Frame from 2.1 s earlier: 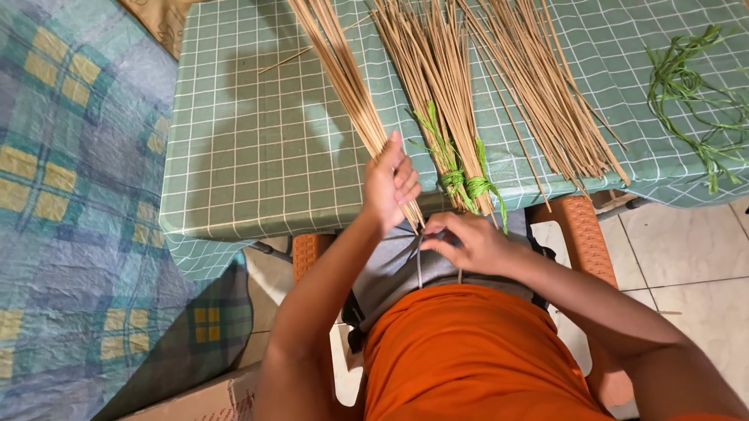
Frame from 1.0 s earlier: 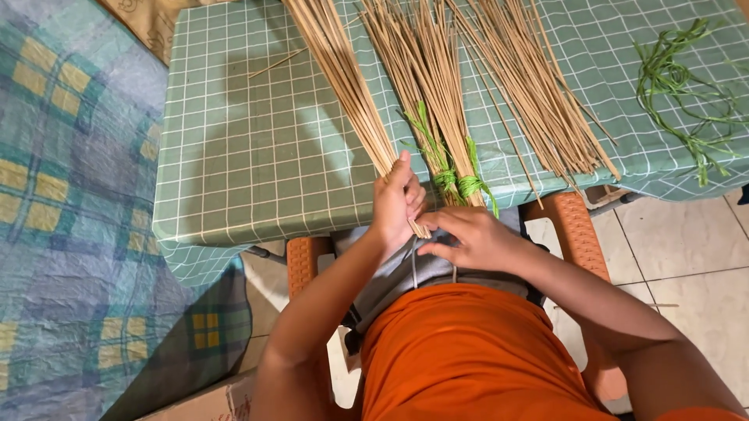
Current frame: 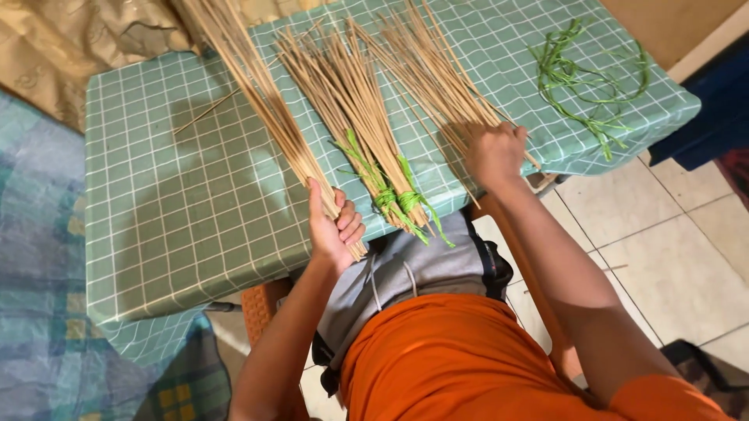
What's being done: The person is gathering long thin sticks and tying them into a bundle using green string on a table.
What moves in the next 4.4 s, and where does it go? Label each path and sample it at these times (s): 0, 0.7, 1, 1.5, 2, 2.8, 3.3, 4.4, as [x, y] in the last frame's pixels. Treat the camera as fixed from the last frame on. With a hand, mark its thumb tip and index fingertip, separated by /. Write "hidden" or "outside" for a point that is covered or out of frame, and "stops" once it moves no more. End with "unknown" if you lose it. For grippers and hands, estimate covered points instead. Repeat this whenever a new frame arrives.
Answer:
untied bunch of long thin sticks: [275, 117] [276, 117] [282, 121] [311, 137] [259, 148] [244, 144] [292, 135] [270, 116]
few long thin sticks: hidden [468, 59] [381, 119] hidden hidden hidden hidden hidden
left hand: [308, 180]/[338, 205] [310, 183]/[339, 206] [343, 185]/[352, 210] [358, 186]/[359, 199] [308, 175]/[318, 213] [298, 169]/[304, 205] [336, 179]/[341, 215] [337, 179]/[333, 211]
right hand: [472, 147]/[478, 139] [480, 135]/[482, 99] [413, 181]/[410, 151] [370, 240]/[377, 226] [373, 290]/[385, 283] [371, 273]/[383, 270] [372, 263]/[379, 259] [482, 146]/[489, 129]

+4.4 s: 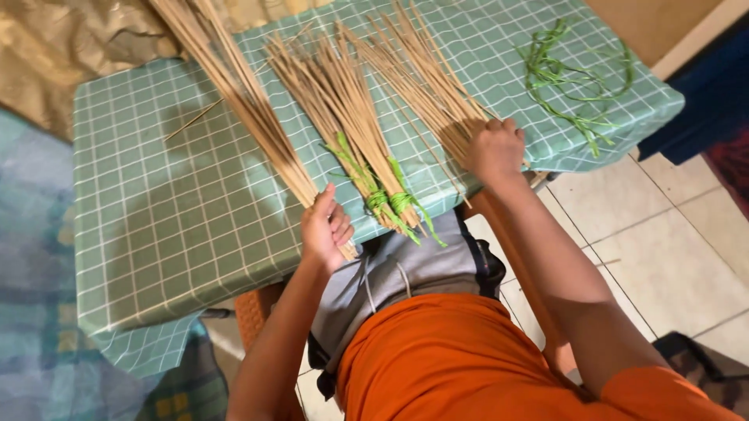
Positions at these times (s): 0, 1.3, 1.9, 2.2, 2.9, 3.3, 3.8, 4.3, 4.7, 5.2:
untied bunch of long thin sticks: [260, 122] [273, 137] [304, 136] [268, 138] [261, 134] [291, 139] [265, 141] [282, 139] [236, 131] [245, 127]
few long thin sticks: hidden hidden hidden hidden [438, 66] [298, 127] hidden hidden hidden hidden
left hand: [329, 183]/[326, 215] [336, 180]/[349, 218] [348, 190]/[359, 232] [329, 186]/[336, 221] [328, 180]/[330, 214] [354, 195]/[356, 216] [312, 181]/[333, 198] [336, 188]/[348, 209] [309, 180]/[320, 201] [313, 181]/[324, 199]
right hand: [472, 146]/[479, 129] [371, 273]/[359, 241] [373, 273]/[376, 244] [430, 160]/[436, 146] [476, 129]/[471, 100] [386, 207]/[375, 197] [369, 283]/[368, 274] [369, 259]/[375, 250] [433, 148]/[439, 147] [471, 140]/[475, 113]

